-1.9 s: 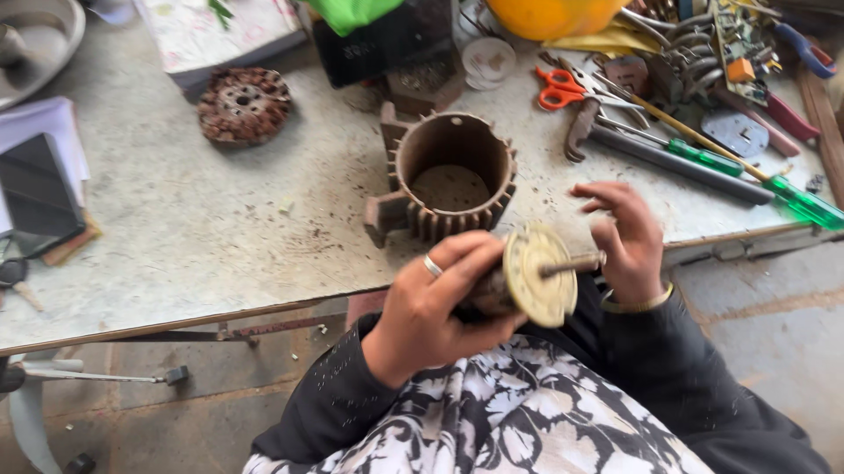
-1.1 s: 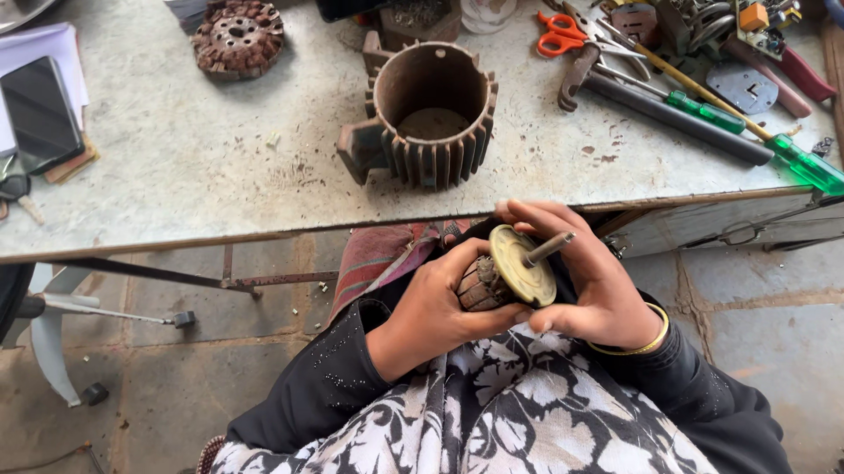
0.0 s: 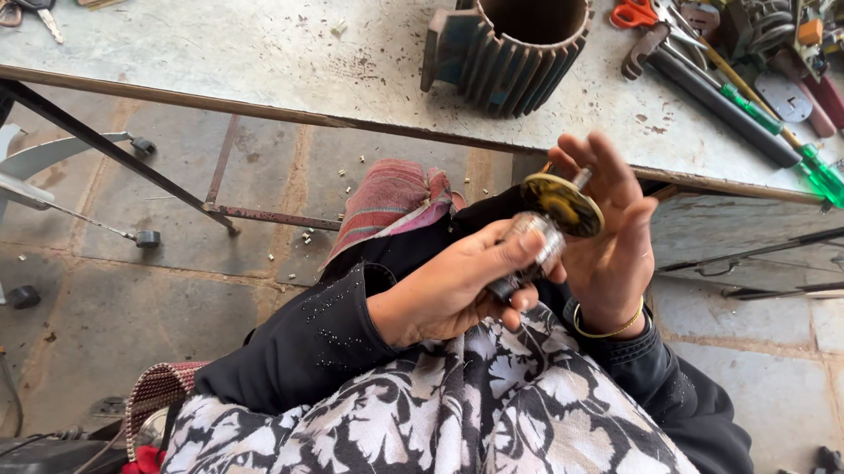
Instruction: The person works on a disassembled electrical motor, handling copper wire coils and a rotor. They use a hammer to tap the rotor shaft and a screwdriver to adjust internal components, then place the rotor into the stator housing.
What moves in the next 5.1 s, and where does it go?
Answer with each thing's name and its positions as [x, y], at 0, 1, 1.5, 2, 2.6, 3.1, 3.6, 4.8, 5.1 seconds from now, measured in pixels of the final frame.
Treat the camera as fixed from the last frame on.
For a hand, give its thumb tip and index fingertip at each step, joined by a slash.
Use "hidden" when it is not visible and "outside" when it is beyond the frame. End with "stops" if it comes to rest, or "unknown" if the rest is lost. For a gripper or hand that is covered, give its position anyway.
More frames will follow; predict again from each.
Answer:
copper-wound rotor with fan: [538, 237] [513, 239] [480, 220] [476, 217] [481, 216] [477, 196] [484, 218] [491, 206] [487, 212]
left hand: [531, 234]/[551, 239] [502, 284]/[493, 203] [502, 265]/[487, 177] [490, 249]/[486, 183] [489, 246]/[491, 184] [468, 224]/[483, 159] [492, 263]/[499, 176] [485, 235]/[493, 157] [482, 243]/[490, 172]
right hand: [654, 211]/[586, 142] [568, 205]/[521, 197] [547, 236]/[488, 214] [511, 257]/[532, 246] [516, 259]/[537, 257] [529, 269]/[552, 211] [495, 253]/[490, 235] [509, 267]/[476, 266] [515, 271]/[484, 279]

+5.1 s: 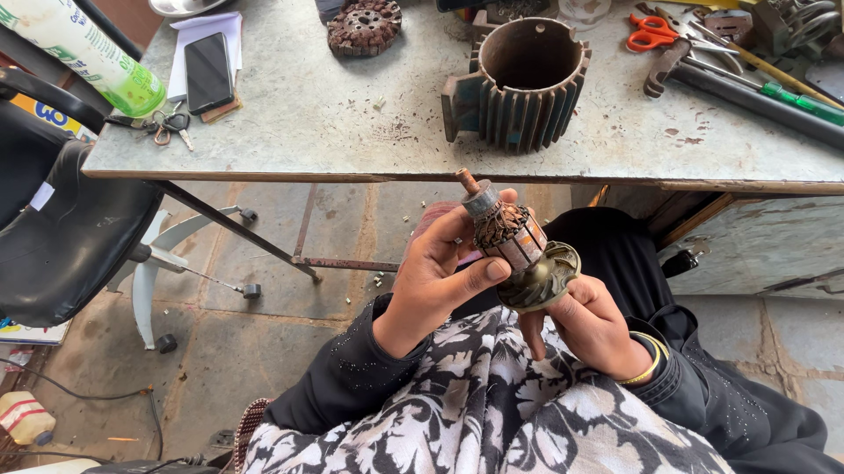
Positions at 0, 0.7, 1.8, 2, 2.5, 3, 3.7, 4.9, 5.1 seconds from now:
copper-wound rotor with fan: [513, 240] [505, 249] [378, 183] [332, 178] [276, 175] [246, 168] [238, 173] [253, 166] [265, 173]
finned metal stator housing: [522, 86] [522, 86] [522, 86] [522, 86] [507, 70] [545, 110] [575, 108] [567, 80] [570, 80]
left hand: [501, 267]/[507, 204] [503, 283]/[512, 227] [398, 215]/[365, 152] [357, 206]/[317, 144] [292, 203]/[256, 144] [261, 198]/[234, 141] [248, 202]/[228, 140] [258, 195]/[244, 140] [271, 204]/[255, 145]
right hand: [552, 294]/[523, 305] [545, 299]/[521, 319] [509, 270]/[501, 238] [512, 257]/[507, 223] [489, 115]/[511, 56] [575, 108]/[585, 116] [592, 55]/[595, 32] [580, 150]/[598, 113] [539, 154]/[548, 134]

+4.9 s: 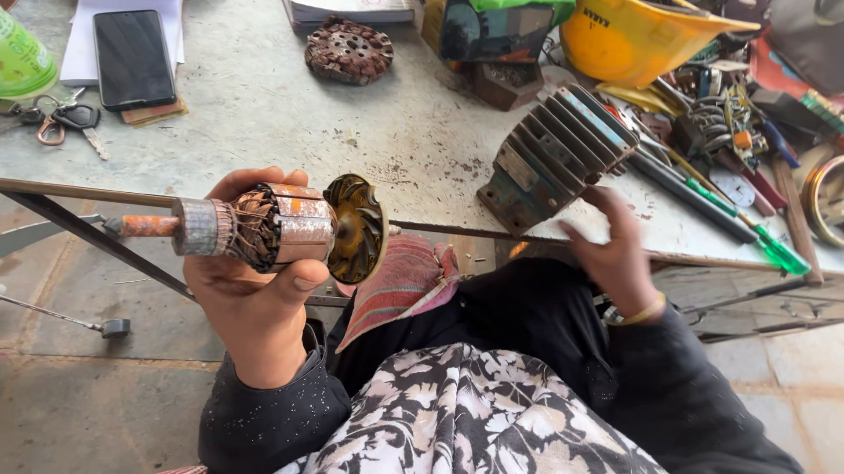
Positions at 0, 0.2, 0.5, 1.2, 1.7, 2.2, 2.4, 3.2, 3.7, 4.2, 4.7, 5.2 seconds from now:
copper-wound rotor with fan: [290, 226] [309, 238] [303, 236] [297, 233] [463, 171] [607, 90] [608, 96] [599, 128] [587, 130] [605, 126] [597, 108] [612, 115]
claw hammer with dark handle: [679, 191] [679, 191] [679, 191] [679, 191] [679, 191] [679, 191] [679, 191] [679, 191] [657, 192] [646, 197] [714, 167] [667, 193]
left hand: [315, 271]/[264, 186] [334, 285]/[282, 196] [333, 281]/[280, 190] [328, 270]/[275, 196] [489, 207]/[457, 142] [641, 123]/[611, 78] [632, 134]/[611, 92] [618, 161]/[607, 102] [621, 132]/[607, 99] [630, 109]/[635, 69] [620, 44]/[630, 35] [637, 119]/[639, 69]
right hand: [564, 219]/[585, 190] [523, 215]/[532, 198] [526, 196]/[534, 180] [587, 140]/[573, 131] [539, 233]/[553, 177] [729, 218]/[758, 186] [725, 211]/[755, 182] [686, 204]/[714, 181] [666, 213]/[686, 194] [655, 214]/[668, 202] [690, 224]/[702, 188] [663, 245]/[685, 196]

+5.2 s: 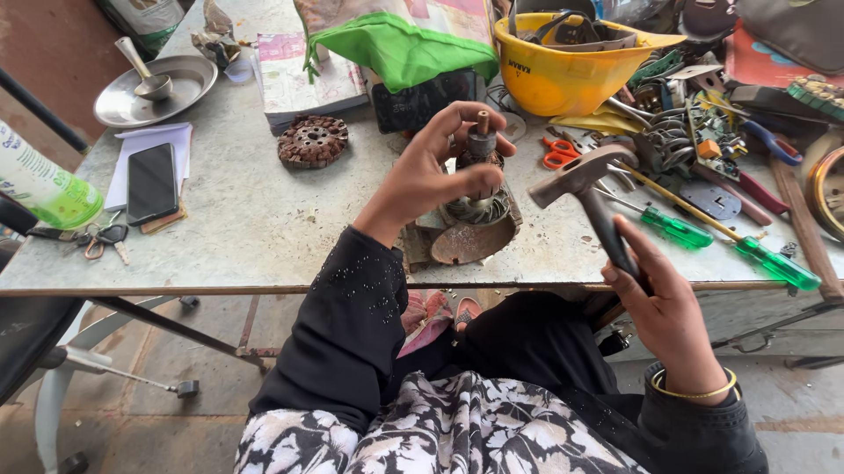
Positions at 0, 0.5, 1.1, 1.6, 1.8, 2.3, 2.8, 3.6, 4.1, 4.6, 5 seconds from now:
copper-wound rotor with fan: [480, 171] [488, 172] [489, 171] [489, 174] [486, 180] [487, 190] [480, 178] [479, 165] [479, 164] [471, 171] [468, 175]
claw hammer with dark handle: [601, 221] [600, 220] [643, 176] [699, 120] [622, 230] [594, 241] [595, 243] [619, 180] [637, 132] [590, 226] [609, 233]
left hand: [494, 174]/[502, 126] [508, 193]/[515, 144] [507, 200]/[491, 91] [510, 200]/[503, 104] [508, 181]/[518, 138] [502, 176]/[514, 154] [494, 162]/[501, 141] [511, 183]/[492, 120] [510, 182]/[487, 105] [475, 146]/[486, 129] [465, 153]/[471, 125]
right hand: [605, 274]/[621, 222] [614, 273]/[629, 223] [684, 102]/[699, 27] [685, 207]/[724, 125] [642, 285]/[649, 235] [627, 292]/[639, 253] [609, 295]/[618, 254] [750, 208]/[732, 205] [626, 195]/[649, 131] [598, 240]/[581, 210] [549, 242]/[539, 222]

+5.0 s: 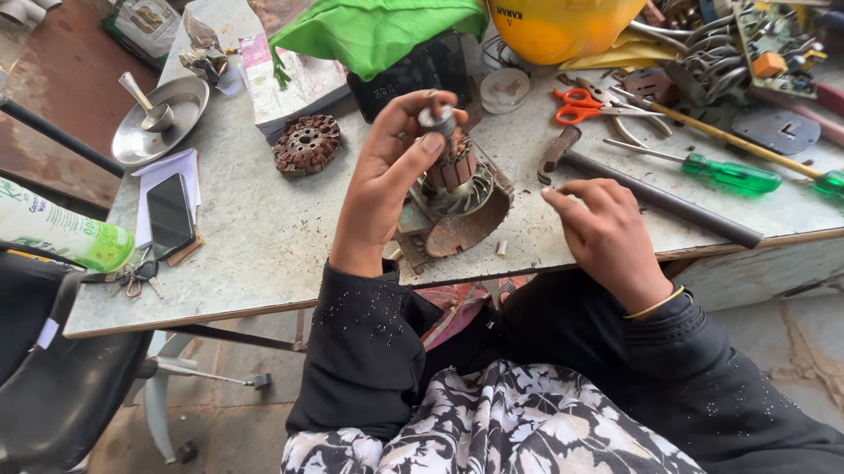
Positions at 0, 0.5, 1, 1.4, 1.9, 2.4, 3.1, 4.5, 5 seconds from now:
left hand: [440, 141]/[445, 103] [436, 146]/[438, 116] [430, 142]/[445, 118] [437, 147]/[450, 115] [449, 157]/[450, 113] [449, 154]/[456, 122] [453, 159]/[452, 128] [452, 159]/[444, 129] [445, 149]/[447, 119]

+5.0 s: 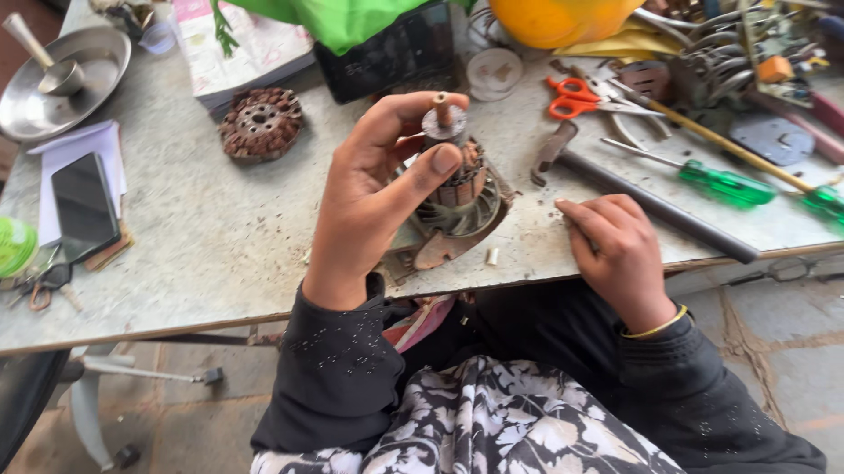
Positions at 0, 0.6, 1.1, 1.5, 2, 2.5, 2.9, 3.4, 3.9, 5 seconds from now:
copper-wound rotor with fan: [455, 174] [472, 187] [484, 197] [481, 169] [476, 171] [484, 175] [482, 167] [484, 158] [481, 156] [493, 151]
long yellow-shaft screwdriver with green handle: [758, 161] [758, 161] [758, 161] [758, 161] [758, 161] [775, 172] [723, 174] [706, 231] [588, 278] [555, 333]
right hand: [570, 223]/[561, 202] [583, 214]/[571, 202] [581, 209]/[575, 196] [579, 213]/[575, 197] [740, 189]/[743, 175] [804, 215]/[813, 195] [765, 249]/[773, 227] [693, 297]/[705, 260] [655, 325]/[638, 280] [599, 356]/[580, 321]

